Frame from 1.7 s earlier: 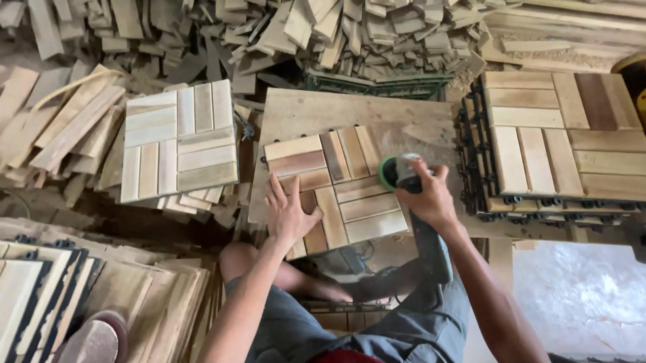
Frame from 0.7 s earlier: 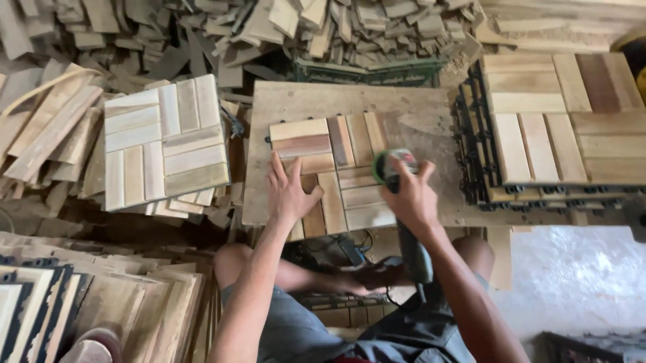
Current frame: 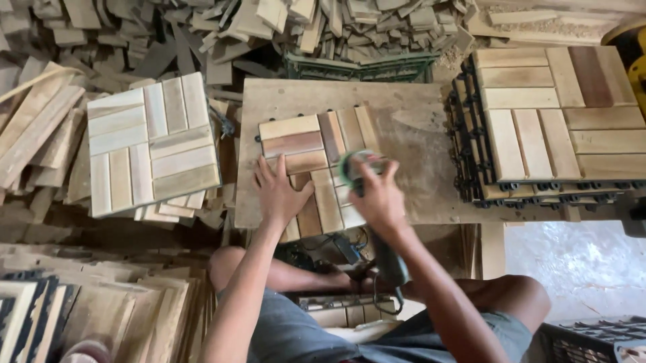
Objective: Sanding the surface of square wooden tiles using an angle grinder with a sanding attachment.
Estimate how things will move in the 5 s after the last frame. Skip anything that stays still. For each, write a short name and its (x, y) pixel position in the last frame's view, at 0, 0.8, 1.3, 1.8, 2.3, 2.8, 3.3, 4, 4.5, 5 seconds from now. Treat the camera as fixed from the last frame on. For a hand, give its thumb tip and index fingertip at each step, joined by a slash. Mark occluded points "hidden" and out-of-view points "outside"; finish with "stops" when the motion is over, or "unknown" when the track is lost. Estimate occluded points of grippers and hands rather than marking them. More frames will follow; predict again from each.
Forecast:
angle grinder with green sanding pad: (373, 207) (357, 205) (389, 201) (405, 201) (365, 203) (390, 199) (400, 200) (382, 203) (392, 199) (388, 199)
left hand: (314, 185)/(282, 156) (308, 176)/(281, 152) (305, 174)/(280, 150) (296, 176)/(279, 151) stops
right hand: (353, 196)/(355, 162) (336, 201)/(335, 166) (368, 190)/(371, 159) (384, 187)/(389, 157) (346, 198)/(344, 164) (368, 188)/(372, 155) (379, 190)/(383, 159) (363, 196)/(363, 163) (373, 188)/(377, 157) (369, 190)/(372, 160)

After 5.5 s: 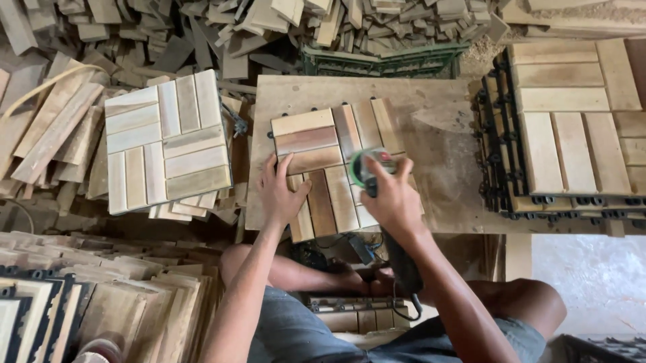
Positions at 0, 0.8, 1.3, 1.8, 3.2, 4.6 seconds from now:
angle grinder with green sanding pad: (387, 207) (427, 201) (401, 202) (387, 204) (404, 200) (424, 198)
right hand: (365, 197)/(368, 163) (409, 183)/(420, 149) (381, 189)/(382, 156) (366, 195)/(370, 161) (381, 185)/(387, 153) (401, 181)/(411, 151)

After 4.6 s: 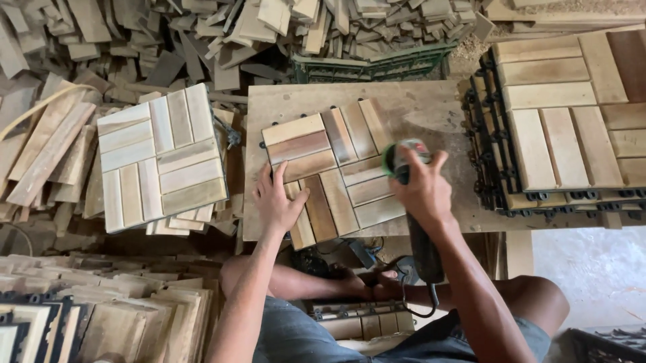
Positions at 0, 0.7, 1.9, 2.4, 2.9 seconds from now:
angle grinder with green sanding pad: (419, 200) (390, 204) (408, 209) (394, 202) (423, 196)
right hand: (395, 184)/(403, 153) (368, 191)/(370, 159) (385, 195)/(391, 163) (374, 189)/(375, 156) (401, 178)/(409, 145)

